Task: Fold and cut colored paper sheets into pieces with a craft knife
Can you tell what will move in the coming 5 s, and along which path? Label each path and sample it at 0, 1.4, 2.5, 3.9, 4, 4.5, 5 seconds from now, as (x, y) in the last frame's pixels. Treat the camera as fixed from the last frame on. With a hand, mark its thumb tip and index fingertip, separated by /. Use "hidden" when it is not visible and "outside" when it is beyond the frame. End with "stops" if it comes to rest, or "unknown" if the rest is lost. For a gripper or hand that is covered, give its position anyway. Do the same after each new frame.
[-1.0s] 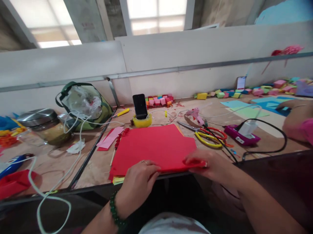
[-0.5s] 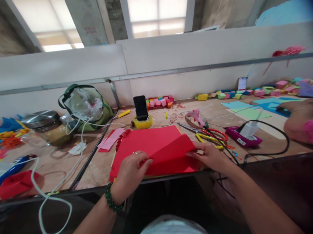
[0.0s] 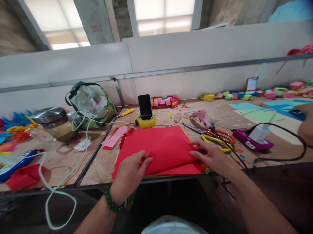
red paper sheet: (157, 151) (162, 156) (173, 139) (176, 135) (176, 135) (170, 139) (169, 144)
left hand: (149, 158)/(144, 165) (150, 176)/(156, 179) (160, 147)/(160, 144) (153, 125)/(152, 121) (152, 125)/(153, 121) (157, 132)/(157, 130) (153, 128)/(154, 127)
right hand: (191, 150)/(189, 145) (205, 187)/(195, 180) (196, 141)/(192, 144) (197, 135)/(198, 135) (197, 135)/(198, 135) (189, 137)/(194, 140) (191, 131)/(192, 133)

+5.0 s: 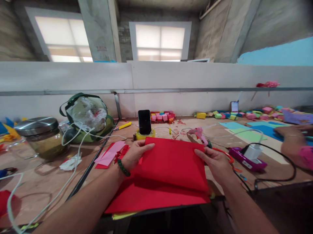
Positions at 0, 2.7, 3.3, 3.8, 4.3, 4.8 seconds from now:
left hand: (156, 145)/(156, 144) (154, 149)/(149, 149) (152, 148)/(148, 148) (152, 150)/(148, 148) (153, 147)/(148, 147) (152, 149)/(145, 147)

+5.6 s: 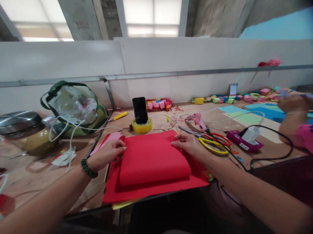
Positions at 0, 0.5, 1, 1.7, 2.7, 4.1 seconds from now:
red paper sheet: (153, 159) (154, 160) (155, 160) (157, 165) (160, 163) (153, 157)
left hand: (132, 149)/(126, 149) (128, 154)/(127, 154) (144, 151)/(144, 154) (163, 170)/(164, 152) (163, 188)/(166, 154) (154, 192)/(158, 159)
right hand: (170, 142)/(174, 141) (172, 149)/(170, 137) (170, 149)/(171, 152) (166, 166)/(170, 152) (167, 159)/(165, 143) unknown

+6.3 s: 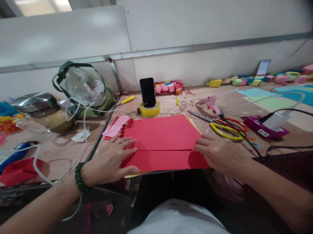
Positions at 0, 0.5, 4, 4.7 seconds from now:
green and black craft knife: hidden hidden (233, 110) (249, 148)
left hand: (140, 167)/(140, 149) (156, 175)/(149, 151) (162, 163)/(160, 143) (165, 130)/(158, 124)
right hand: (201, 147)/(199, 155) (186, 157)/(183, 159) (232, 105)/(233, 103) (258, 155)/(247, 145)

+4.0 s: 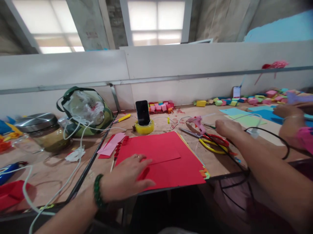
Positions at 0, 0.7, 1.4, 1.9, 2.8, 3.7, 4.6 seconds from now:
red paper sheet: (151, 151) (154, 152) (160, 162) (163, 158) hidden hidden (160, 156)
green and black craft knife: (214, 127) (228, 162) (213, 170) (217, 184) (214, 185) (211, 181) (204, 181)
left hand: (153, 180)/(153, 160) (157, 147)/(151, 141) (164, 149)/(156, 150) (168, 166)/(172, 151) unknown
right hand: (212, 124)/(214, 122) (234, 168)/(226, 159) (215, 174)/(209, 169) (218, 186)/(211, 182) (217, 188)/(210, 184) (214, 184)/(207, 180) (208, 183)/(200, 178)

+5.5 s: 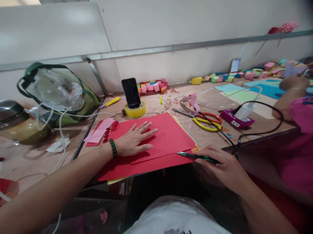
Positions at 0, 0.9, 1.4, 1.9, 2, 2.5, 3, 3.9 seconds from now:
green and black craft knife: (198, 157) (187, 158) (182, 159) (187, 160) (186, 159) (182, 160) (177, 161) (159, 164)
right hand: (198, 159)/(193, 154) (191, 160)/(187, 157) (187, 160)/(182, 157) (190, 162)/(186, 159) (188, 161)/(183, 158) (184, 161)/(180, 159) (181, 162)/(177, 160) (166, 164)/(161, 163)

